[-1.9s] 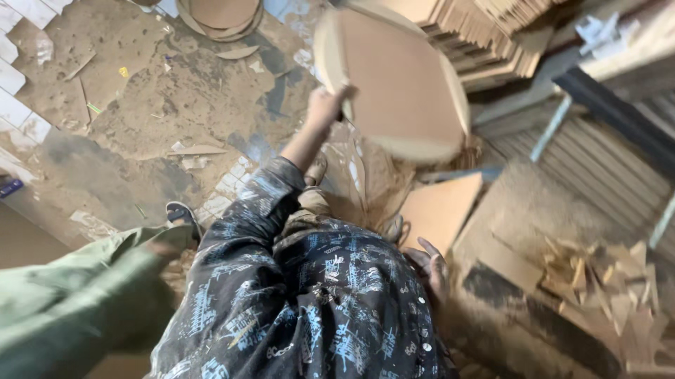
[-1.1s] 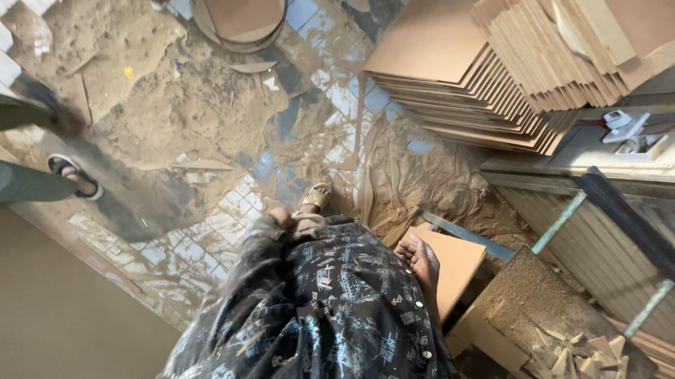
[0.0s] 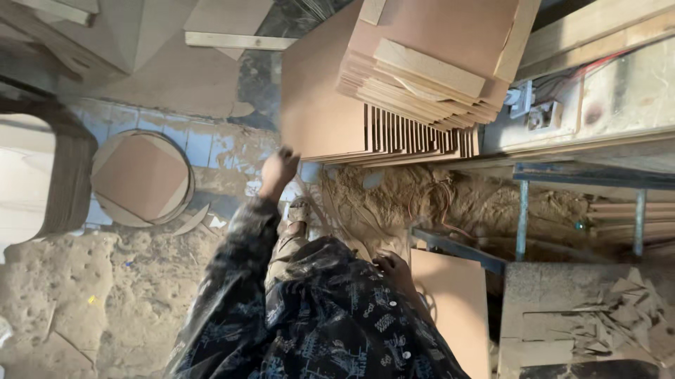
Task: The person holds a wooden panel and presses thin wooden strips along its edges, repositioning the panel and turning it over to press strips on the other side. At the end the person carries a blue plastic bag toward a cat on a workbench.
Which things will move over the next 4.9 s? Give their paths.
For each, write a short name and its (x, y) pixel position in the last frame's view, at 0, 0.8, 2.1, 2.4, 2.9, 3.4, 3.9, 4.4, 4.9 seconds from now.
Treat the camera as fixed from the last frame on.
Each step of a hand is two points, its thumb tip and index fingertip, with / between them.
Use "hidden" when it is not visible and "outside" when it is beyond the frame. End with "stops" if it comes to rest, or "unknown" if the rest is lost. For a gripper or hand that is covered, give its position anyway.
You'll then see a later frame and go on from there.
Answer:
round wooden panel with edge strips: (139, 177) (139, 177) (160, 185) (185, 189) (138, 157) (131, 193) stops
curved wooden offcut: (191, 222) (191, 222) (191, 222) (196, 229) (182, 208) hidden hidden hidden hidden
square wooden panel with edge strips: (445, 37) (445, 37) (445, 37) (445, 37) (445, 37) (445, 37) (445, 37) (445, 37) (446, 62)
left hand: (303, 151)/(296, 151) (224, 299)/(223, 305) (181, 246)/(176, 241) (183, 232)/(171, 226) (165, 221)/(152, 212) (205, 258)/(197, 257) (206, 301)/(200, 299) (164, 243)/(158, 240) (197, 128)/(192, 119)
right hand: (376, 258)/(377, 252) (326, 218)/(329, 214) (178, 205)/(158, 200) (189, 209)/(174, 206) (140, 164)/(135, 155) (194, 225)/(180, 217) (216, 205)/(218, 189) (335, 98)/(355, 77) (353, 70)/(386, 58)

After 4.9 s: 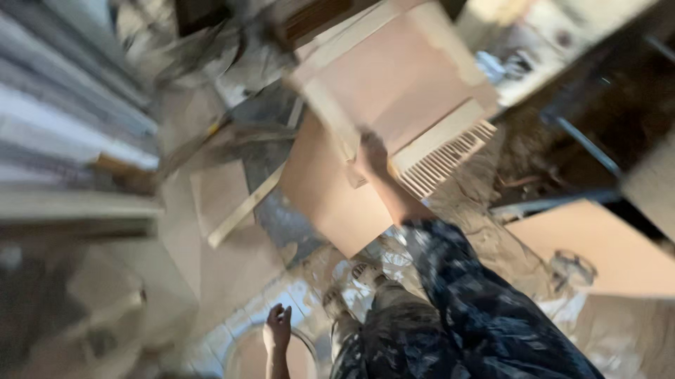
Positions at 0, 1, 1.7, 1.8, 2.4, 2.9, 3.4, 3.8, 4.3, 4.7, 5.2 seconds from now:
square wooden panel with edge strips: (392, 84) (537, 238) (669, 189) (668, 173) outside outside outside outside outside outside outside
left hand: (293, 298)/(282, 294) (479, 270)/(483, 259) (636, 186)/(621, 183) (639, 170)/(624, 168) outside outside outside outside outside outside outside
right hand: (351, 159)/(364, 132) outside outside outside outside outside outside outside outside outside outside

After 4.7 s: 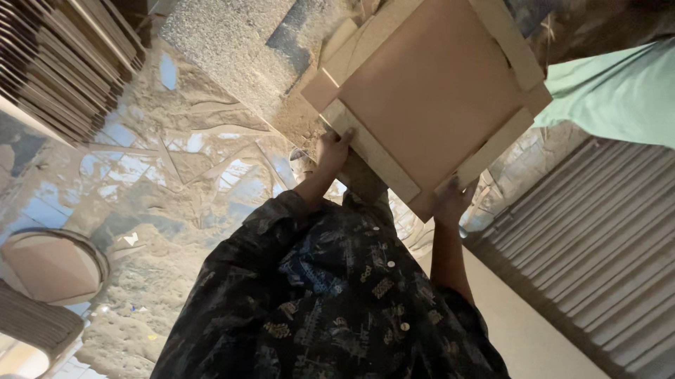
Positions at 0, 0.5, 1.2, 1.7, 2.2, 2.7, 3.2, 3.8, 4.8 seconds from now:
square wooden panel with edge strips: (427, 97) (434, 89) (438, 80) (493, 35) (439, 92) (437, 85) (435, 79) (430, 80) (472, 34)
left hand: (354, 129)/(349, 140) (359, 115)/(354, 120) (360, 105)/(355, 112) (404, 42)/(388, 60) (349, 121)/(341, 121) (349, 107)/(344, 114) (352, 90)/(350, 101) (359, 98)/(350, 110) (395, 33)/(380, 46)
right hand: (455, 176)/(472, 163) (461, 170)/(479, 159) (462, 166)/(473, 158) (500, 127)/(511, 125) (452, 173)/(471, 164) (448, 169)/(467, 159) (442, 160)/(453, 154) (429, 164)/(421, 156) (453, 121)/(445, 119)

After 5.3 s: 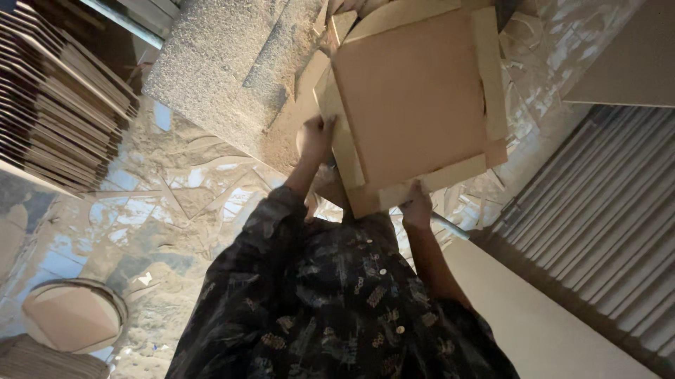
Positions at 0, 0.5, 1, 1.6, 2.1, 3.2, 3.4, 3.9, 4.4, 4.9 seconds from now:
square wooden panel with edge strips: (413, 105) (415, 96) (422, 86) (417, 97) (415, 98) (430, 86) (417, 97) (418, 92) (414, 95) (411, 98)
left hand: (339, 111)/(330, 122) (349, 120)/(340, 135) (351, 111)/(338, 125) (343, 120)/(330, 134) (338, 117)/(327, 126) (339, 87)/(327, 97) (332, 107)/(320, 116) (337, 68)/(324, 74) (346, 154)/(340, 156) (343, 138)/(335, 141)
right hand: (420, 174)/(411, 169) (416, 166)/(411, 161) (414, 160)/(406, 157) (440, 167)/(423, 163) (443, 172)/(430, 166) (433, 166)/(415, 159) (424, 176)/(402, 171) (416, 175)/(398, 171) (408, 183)/(392, 177) (400, 189)/(382, 185)

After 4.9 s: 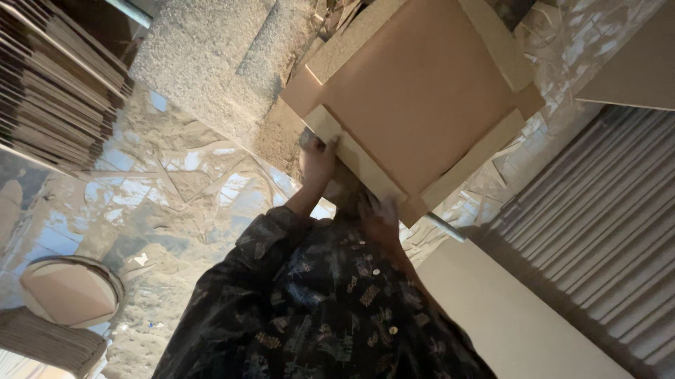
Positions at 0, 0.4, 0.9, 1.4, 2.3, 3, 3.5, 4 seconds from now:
square wooden panel with edge strips: (411, 97) (416, 95) (467, 53) (419, 98) (411, 100) (410, 100) (419, 89) (436, 64)
left hand: (338, 135)/(330, 136) (337, 128)/(331, 130) (376, 52)/(363, 68) (333, 132)/(325, 138) (327, 109)/(322, 121) (325, 91)/(316, 104) (339, 106)/(333, 102) (360, 66)/(350, 79)
right hand: (394, 190)/(376, 184) (442, 179)/(432, 172) (470, 135)/(450, 124) (432, 184)/(424, 176) (394, 187)/(414, 171) (396, 185)/(385, 179) (395, 178)/(371, 173) (413, 145)/(389, 133)

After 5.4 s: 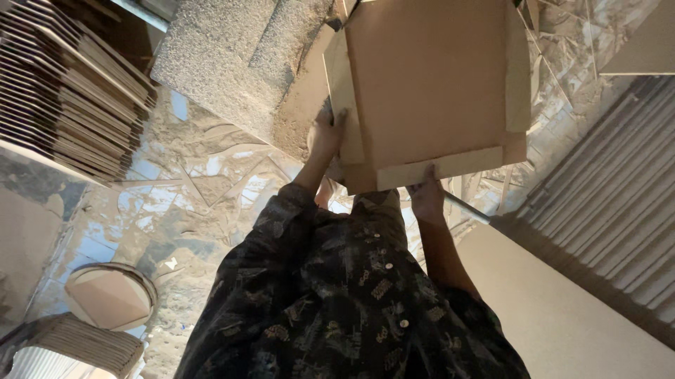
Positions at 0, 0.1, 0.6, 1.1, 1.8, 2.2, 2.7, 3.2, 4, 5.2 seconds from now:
square wooden panel with edge strips: (427, 82) (427, 81) (432, 65) (438, 59) (429, 80) (431, 82) (437, 73) (422, 87) (422, 85) (437, 52)
left hand: (349, 102)/(340, 112) (346, 102)/(337, 112) (348, 74)/(339, 92) (360, 50)/(350, 71) (344, 71)/(336, 88) (343, 103)/(331, 106) (346, 88)/(334, 102) (335, 87)/(324, 97) (324, 70)/(312, 75) (353, 84)/(345, 101)
right hand: (434, 156)/(423, 151) (432, 158)/(419, 152) (423, 145)/(406, 143) (433, 121)/(418, 121) (451, 149)/(434, 144) (445, 153)/(428, 145) (447, 145)/(431, 138) (428, 159)/(410, 152) (409, 156)/(390, 149) (413, 125)/(397, 117)

